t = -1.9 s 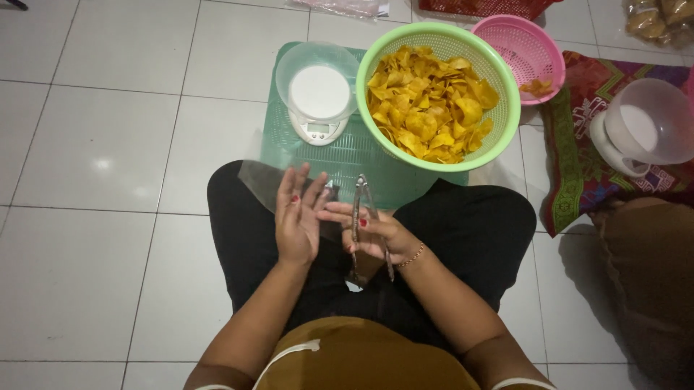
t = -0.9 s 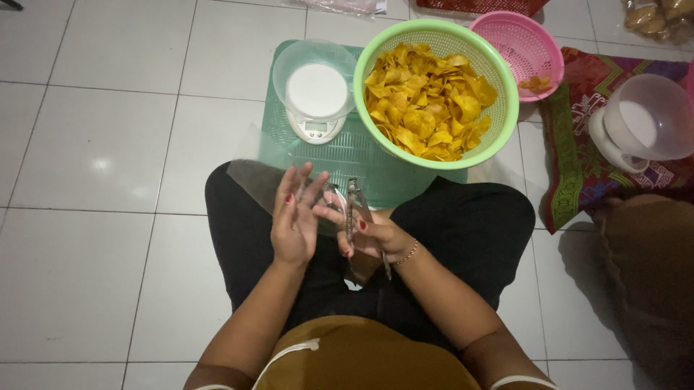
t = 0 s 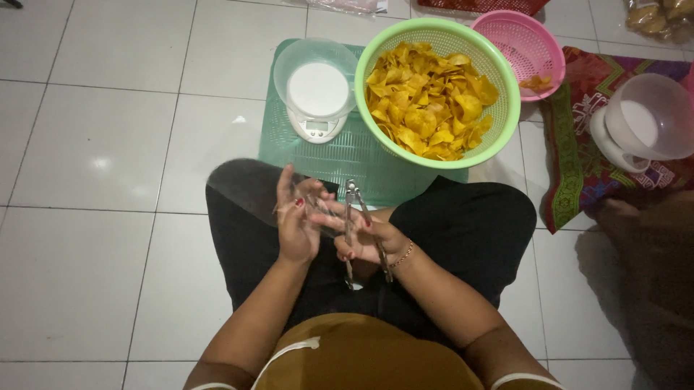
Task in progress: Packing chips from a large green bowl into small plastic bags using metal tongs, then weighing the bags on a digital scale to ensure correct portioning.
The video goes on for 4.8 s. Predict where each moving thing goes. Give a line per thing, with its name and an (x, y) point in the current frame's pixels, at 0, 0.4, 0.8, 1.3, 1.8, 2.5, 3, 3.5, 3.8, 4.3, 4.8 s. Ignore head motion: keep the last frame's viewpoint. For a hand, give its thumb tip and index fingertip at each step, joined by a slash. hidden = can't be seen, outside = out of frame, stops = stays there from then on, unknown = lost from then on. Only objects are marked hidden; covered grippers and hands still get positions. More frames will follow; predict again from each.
metal tongs: (363, 230) (365, 228) (363, 229) (363, 229) (362, 229) (355, 233) (470, 99) (445, 112) (481, 98) (468, 100) (480, 102)
small clear plastic bag: (284, 197) (282, 197) (282, 195) (281, 195) (281, 195) (271, 195) (270, 197) (277, 194) stops
left hand: (302, 199)/(288, 165) (300, 198)/(294, 169) (306, 200)/(303, 174) (295, 199)/(292, 174) (294, 198)/(293, 174) (265, 192)/(264, 171) (260, 192)/(264, 170) (269, 189)/(274, 169) (271, 189)/(275, 169) stops
right hand: (364, 221)/(325, 202) (372, 217)/(328, 191) (374, 219)/(326, 196) (377, 218)/(326, 195) (377, 218)/(326, 194) (355, 210)/(322, 205) (453, 101)/(486, 72) (421, 125)/(455, 86) (465, 102)/(482, 89) (441, 107)/(470, 84) (461, 106)/(476, 92)

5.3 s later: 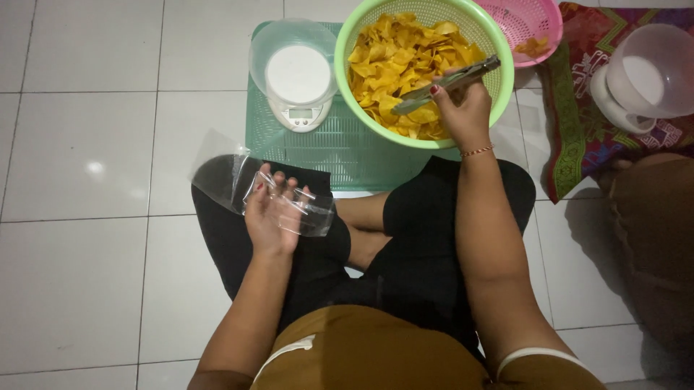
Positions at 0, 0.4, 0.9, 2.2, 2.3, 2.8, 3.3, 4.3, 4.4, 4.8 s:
metal tongs: (448, 85) (459, 81) (465, 138) (408, 200) (464, 168) (509, 53) (498, 66) (489, 83) (494, 82) (512, 81)
small clear plastic bag: (267, 190) (274, 191) (301, 156) (292, 167) (283, 171) (286, 174) (288, 176) stops
triangular yellow chip: hidden hidden (361, 160) (289, 171) (283, 175) (288, 182) (289, 183) (295, 186) stops
left hand: (261, 187)/(265, 166) (272, 185)/(276, 162) (284, 141)/(304, 133) (273, 152)/(286, 137) (267, 155)/(281, 141) (275, 167)/(287, 148) (279, 168)/(288, 151) (281, 166)/(292, 152) stops
right hand: (436, 92)/(445, 74) (448, 81)/(460, 71) (471, 152)/(473, 125) (400, 225)/(396, 202) (426, 183)/(443, 155) (497, 52)/(522, 43) (480, 72)/(499, 57) (467, 85)/(495, 84) (478, 84)/(495, 83) (494, 74)/(510, 74)

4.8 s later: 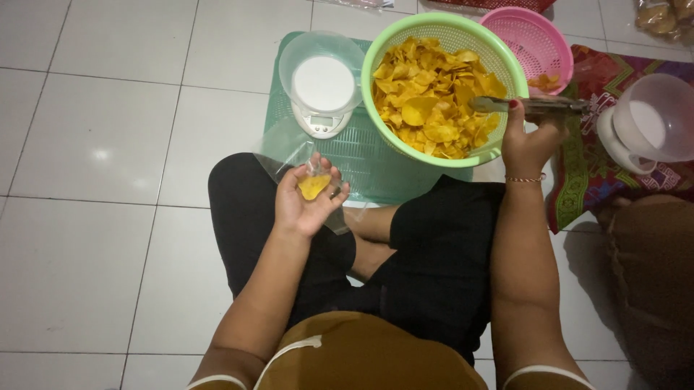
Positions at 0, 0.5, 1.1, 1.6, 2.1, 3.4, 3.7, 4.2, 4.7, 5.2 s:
metal tongs: (528, 106) (503, 108) (501, 108) (516, 107) (488, 118) (454, 215) (421, 229) (396, 222) (418, 233) (422, 233)
small clear plastic bag: (310, 179) (311, 178) (315, 178) (315, 179) (313, 178) (332, 175) (331, 173) (342, 182) (317, 167) (327, 177)
triangular yellow chip: (313, 186) (314, 187) (317, 186) (316, 185) (314, 184) (330, 171) (327, 175) (338, 182) (310, 155) (327, 162)
small yellow chip: hidden hidden hidden hidden hidden (357, 207) (348, 181) (346, 179) (321, 161) (333, 168)
left hand: (304, 166)/(315, 154) (305, 165)/(317, 154) (308, 165)/(320, 153) (307, 167)/(320, 154) (304, 162)/(317, 153) (320, 148)/(336, 137) (321, 151)/(336, 138) (339, 161)/(352, 144) (315, 151)/(327, 137) (312, 148)/(310, 123)
right hand: (512, 98)/(527, 99) (486, 107)/(506, 102) (483, 106)/(500, 101) (500, 110)/(521, 99) (467, 119)/(481, 110) (451, 234)/(465, 211) (401, 241)/(414, 231) (379, 228)/(388, 221) (402, 251)/(423, 233) (403, 241)/(419, 232)

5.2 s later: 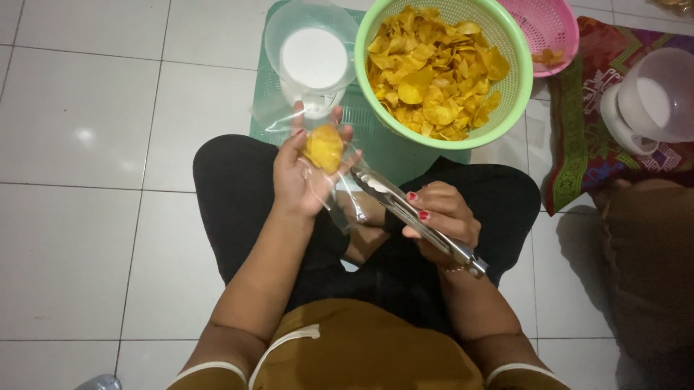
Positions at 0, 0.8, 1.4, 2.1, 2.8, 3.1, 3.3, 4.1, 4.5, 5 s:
metal tongs: (419, 220) (390, 219) (381, 203) (378, 208) (381, 203) (384, 205) (384, 211) (373, 218) (440, 250) (456, 251)
small clear plastic bag: (320, 160) (327, 162) (342, 168) (342, 169) (344, 168) (345, 170) (341, 173) (330, 175) (288, 160) (311, 169)
triangular yellow chip: (320, 144) (323, 147) (334, 142) (331, 143) (333, 140) (335, 141) (331, 151) (312, 149) (264, 139) (289, 145)
small yellow chip: (326, 151) (327, 154) (343, 147) (341, 146) (342, 143) (344, 143) (333, 159) (323, 158) (277, 144) (295, 149)
left hand: (304, 129)/(301, 101) (304, 133)/(320, 122) (338, 150)/(351, 141) (338, 152)/(351, 143) (343, 154)/(358, 148) (344, 154)/(360, 143) (317, 140)/(322, 121) (316, 141)/(322, 132) (263, 129)/(275, 124) (283, 135)/(302, 130)
right hand: (399, 228)/(416, 218) (376, 226)/(382, 221) (374, 209)/(377, 206) (369, 215)/(373, 208) (373, 212)/(373, 204) (374, 216)/(375, 204) (378, 223)/(374, 207) (371, 233)/(369, 217) (409, 271)/(451, 243) (431, 263)/(452, 249)

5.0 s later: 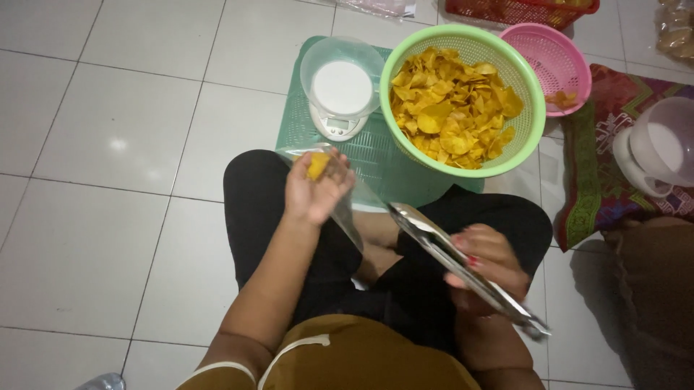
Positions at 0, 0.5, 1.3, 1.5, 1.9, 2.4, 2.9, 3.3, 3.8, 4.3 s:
metal tongs: (468, 271) (453, 285) (527, 112) (519, 113) (492, 118) (528, 135) (463, 348) (470, 349) (537, 107) (475, 118)
small clear plastic bag: (331, 186) (316, 181) (319, 185) (322, 187) (331, 191) (332, 193) (334, 197) stops
triangular yellow chip: (312, 163) (300, 162) (298, 161) (303, 162) (314, 168) (315, 169) (319, 167) (320, 170) (319, 168) (314, 169)
small yellow chip: (318, 167) (302, 164) (300, 163) (305, 165) (316, 170) (317, 172) (320, 170) (322, 172) (321, 170) (316, 171)
left hand: (307, 153)/(326, 149) (292, 151)/(312, 146) (292, 151)/(315, 143) (297, 153)/(321, 145) (308, 157)/(324, 154) (310, 158)/(325, 155) (316, 157)/(331, 155) (316, 158)/(332, 156) (316, 160)/(336, 153) (310, 158)/(324, 155)
right hand: (444, 281)/(465, 269) (428, 296)/(442, 284) (519, 116)/(545, 100) (507, 116)/(536, 100) (476, 123)/(493, 100) (501, 139)/(534, 115) (533, 261)/(531, 258) (561, 237)/(580, 227) (522, 99)/(555, 84) (444, 132)/(462, 106)

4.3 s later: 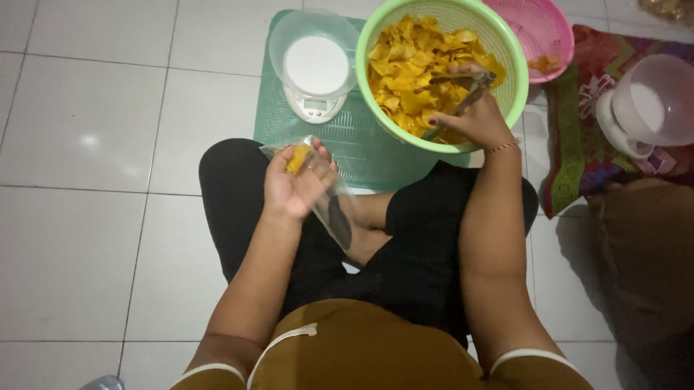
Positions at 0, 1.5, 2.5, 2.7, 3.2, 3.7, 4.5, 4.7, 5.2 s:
metal tongs: (461, 95) (476, 99) (522, 89) (497, 100) (472, 100) (469, 102) (513, 161) (498, 199) (500, 219)
small clear plastic bag: (319, 188) (322, 191) (318, 191) (319, 192) (318, 193) (318, 193) (322, 156) stops
triangular yellow chip: (297, 158) (301, 159) (301, 159) (301, 160) (300, 160) (301, 162) (292, 138) (291, 134) (294, 131)
small yellow chip: (299, 160) (304, 162) (303, 161) (303, 162) (302, 162) (303, 164) (294, 140) (293, 136) (296, 133)
large curved yellow chip: hidden (418, 100) (431, 83) (431, 83) (422, 79) (423, 90) (399, 139) (381, 186) (376, 197)
left hand: (292, 147)/(307, 143) (295, 147)/(311, 143) (297, 149)/(316, 140) (297, 149)/(314, 139) (296, 151)/(314, 142) (297, 152)/(313, 143) (282, 128)/(298, 125) (279, 123)/(295, 122) (282, 118)/(298, 117)
right hand: (430, 112)/(447, 83) (444, 109)/(463, 97) (497, 85)/(523, 72) (467, 99)/(488, 79) (451, 110)/(465, 81) (449, 113)/(463, 84) (500, 172)/(508, 142) (475, 213)/(489, 189) (455, 231)/(474, 209)

